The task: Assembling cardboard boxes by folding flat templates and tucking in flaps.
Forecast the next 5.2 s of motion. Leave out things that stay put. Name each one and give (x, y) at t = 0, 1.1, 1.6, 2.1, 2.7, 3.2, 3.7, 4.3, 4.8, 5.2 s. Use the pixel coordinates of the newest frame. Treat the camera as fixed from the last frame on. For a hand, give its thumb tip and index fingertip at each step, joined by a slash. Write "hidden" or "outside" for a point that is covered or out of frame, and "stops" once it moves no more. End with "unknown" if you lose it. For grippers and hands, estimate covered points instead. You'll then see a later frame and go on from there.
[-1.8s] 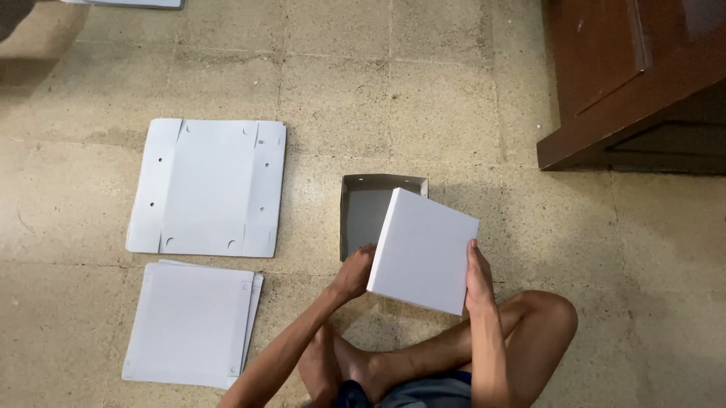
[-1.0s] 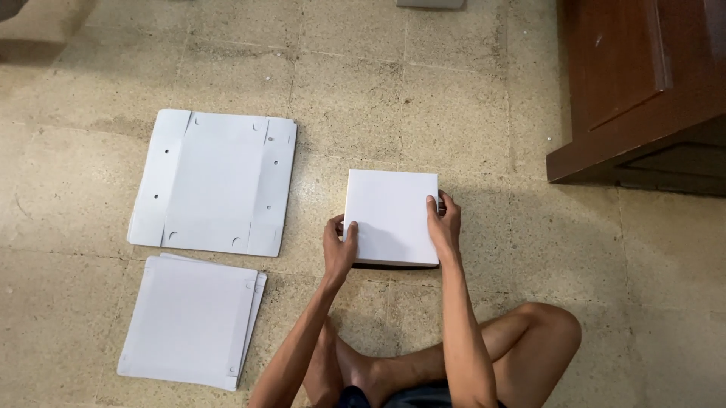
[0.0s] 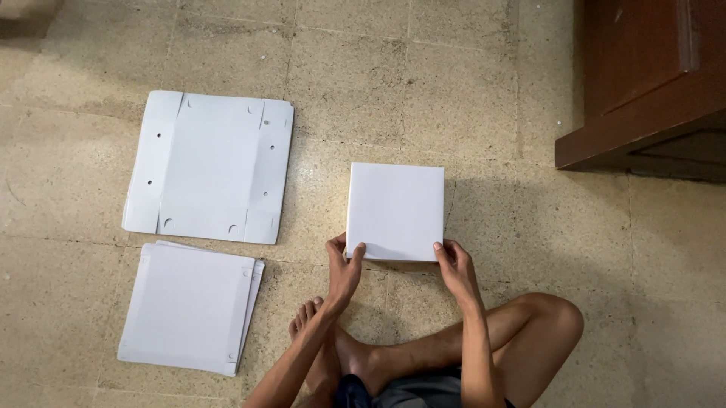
white cardboard box lid: (395, 212) (393, 206) (388, 214) (390, 217) (393, 220) (414, 194) (462, 151) (495, 129) (494, 121) (499, 119)
folded cardboard box base: (397, 264) hidden hidden hidden hidden hidden (460, 191) (457, 167) (455, 150) (453, 138)
left hand: (363, 244)/(348, 241) (367, 168)/(348, 156) (375, 169)/(364, 162) (363, 199)/(352, 176) (372, 223)/(365, 198) (341, 242)/(339, 226) (343, 261)/(339, 240) (344, 261)/(336, 237) (349, 263)/(340, 238) (353, 253)/(345, 226)
right hand: (436, 245)/(435, 244) (437, 169)/(438, 164) (430, 172)/(426, 177) (427, 203)/(442, 187) (380, 250)/(402, 215) (379, 242)/(395, 202) (432, 192)/(444, 158) (461, 172)/(475, 137) (463, 166)/(474, 131) (456, 159)/(471, 123)

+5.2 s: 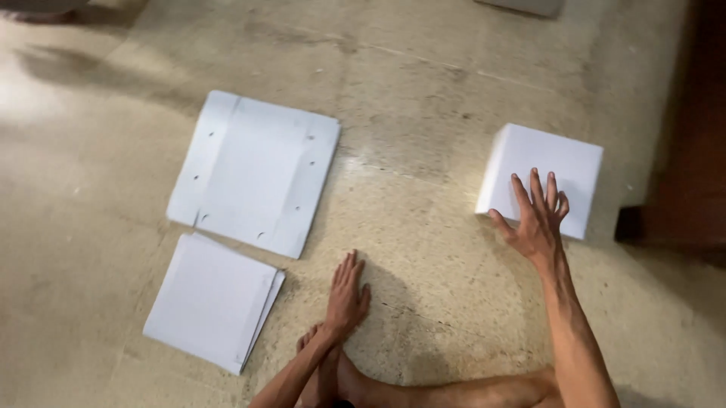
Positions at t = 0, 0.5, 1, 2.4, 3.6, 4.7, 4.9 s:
white cardboard box lid: (548, 179) (515, 179) stops
folded cardboard box base: (490, 193) (520, 220) stops
white and grey box template: (255, 172) (255, 172) (261, 178) (247, 179) (239, 170) (225, 155) (236, 162)
left hand: (366, 289)/(363, 260) (373, 288)/(371, 259) (368, 294)/(368, 265) (367, 297)/(367, 268) (299, 225)/(268, 191) (282, 184)/(278, 150) (285, 210)/(278, 178)
right hand: (490, 215)/(515, 177) (332, 164)/(338, 142) (315, 162)/(333, 120) (316, 164)/(317, 154) (299, 163)/(303, 165) (268, 181)/(285, 166) (282, 197)/(291, 180)

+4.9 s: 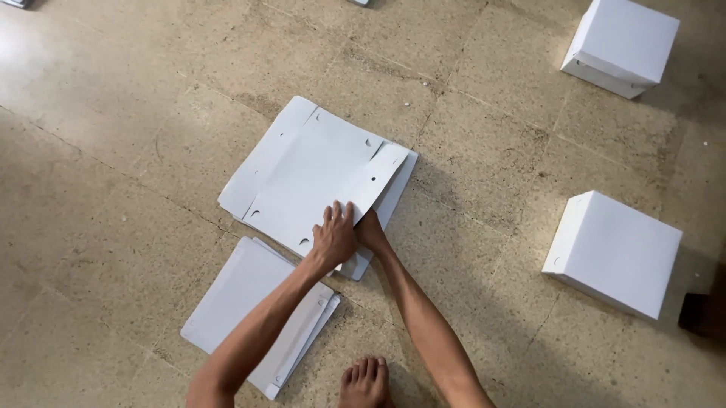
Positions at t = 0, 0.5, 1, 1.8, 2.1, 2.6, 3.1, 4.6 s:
white and grey box template: (314, 181) (317, 185) (319, 180) (315, 184) (315, 184) (315, 184) (315, 184) (325, 169)
left hand: (351, 237)/(349, 204) (350, 255)/(350, 218) (364, 249)/(360, 220) (332, 300)/(328, 282) (331, 299)/(326, 282) (328, 299)/(327, 281) (327, 299)/(327, 282) (340, 219)/(339, 218)
right hand: (344, 221)/(353, 206) (351, 217)/(354, 221) (385, 226)/(384, 215) (345, 304)/(337, 289) (346, 301)/(336, 292) (346, 299)/(335, 293) (345, 300)/(334, 297) (357, 207)/(357, 194)

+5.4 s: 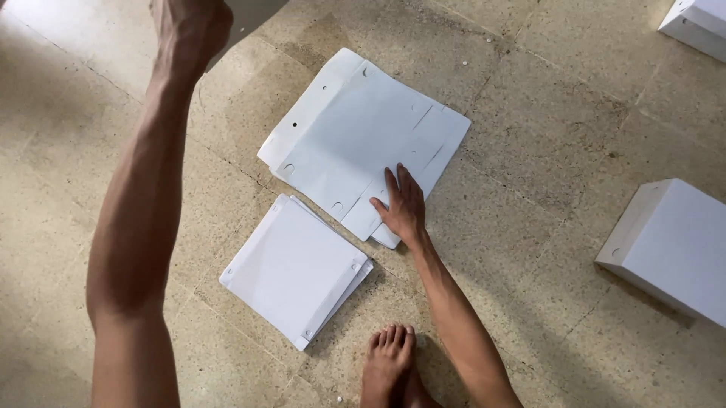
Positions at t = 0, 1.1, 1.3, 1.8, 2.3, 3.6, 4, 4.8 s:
white and grey box template: (244, 17) (455, 290) (477, 330) (500, 317) (491, 304) (500, 282) (512, 278) (516, 273)
left hand: outside (366, 282)/(365, 256) (383, 292)/(390, 264) (469, 231)/(480, 215) outside/(515, 362) (516, 369)/(513, 364) (512, 356)/(508, 354) (520, 353)/(503, 339)
right hand: (371, 200)/(388, 169) (519, 298)/(533, 277) (528, 343)/(557, 332) (490, 360)/(497, 351) (469, 356)/(469, 347) (540, 346)/(528, 343) (540, 352)/(531, 348) (532, 344)/(518, 349)

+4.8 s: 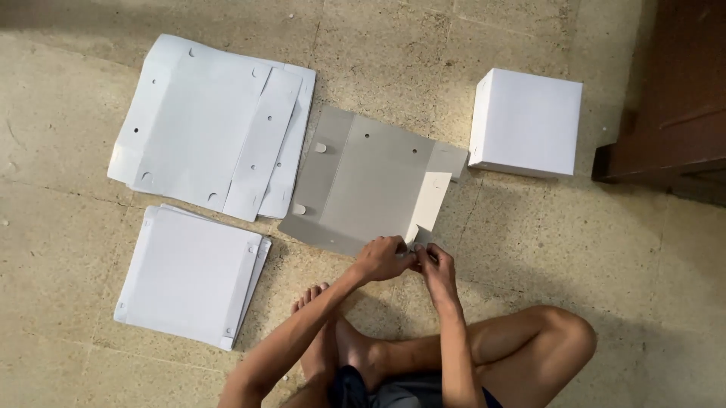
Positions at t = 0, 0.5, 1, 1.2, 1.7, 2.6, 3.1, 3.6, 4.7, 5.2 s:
white and grey box template: (371, 185) (370, 183) (369, 183) (369, 181) (369, 181) (368, 179) (366, 180) (366, 181) (361, 182) (354, 177)
left hand: (414, 258)/(401, 255) (411, 249)/(406, 243) (409, 247)/(409, 242) (409, 244)/(408, 238) (407, 244)/(409, 239) (413, 241)/(416, 235) (404, 232)/(410, 229) (409, 217)/(408, 213) (418, 129)/(423, 137) (416, 132)/(425, 141)
right hand: (418, 245)/(411, 255) (415, 245)/(408, 254) (417, 243)/(410, 249) (414, 242)/(410, 249) (412, 240)/(409, 249) (418, 245)/(413, 241) (409, 242)/(409, 242) (411, 240)/(415, 252) (425, 178)/(423, 181) (428, 178)/(424, 179)

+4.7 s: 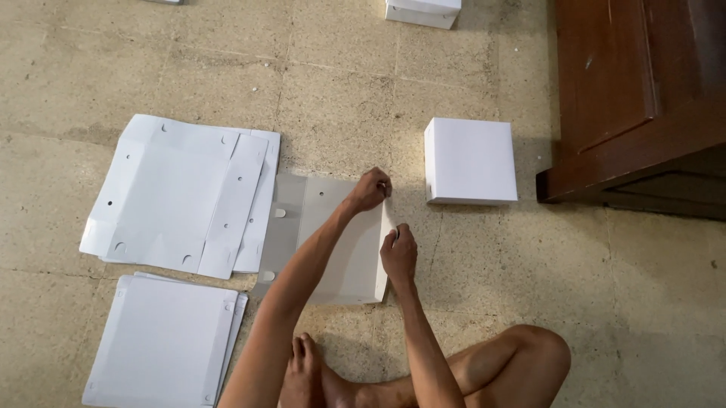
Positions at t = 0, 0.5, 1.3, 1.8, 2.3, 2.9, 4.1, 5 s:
white and grey box template: (335, 241) (327, 238) (323, 244) (321, 245) (319, 246) (315, 244) (352, 240) (349, 253)
left hand: (383, 187)/(389, 194) (380, 191)/(390, 197) (380, 229)/(383, 224) (383, 238)/(382, 235) (382, 237)/(387, 227) (388, 250)/(385, 224) (355, 307)/(361, 306) (330, 194)/(335, 188)
right hand: (394, 231)/(393, 234) (396, 231)/(393, 233) (393, 223)/(390, 228) (390, 229)/(387, 236) (390, 230)/(387, 237) (393, 232)/(385, 245) (429, 260)/(443, 251) (412, 233)/(409, 230)

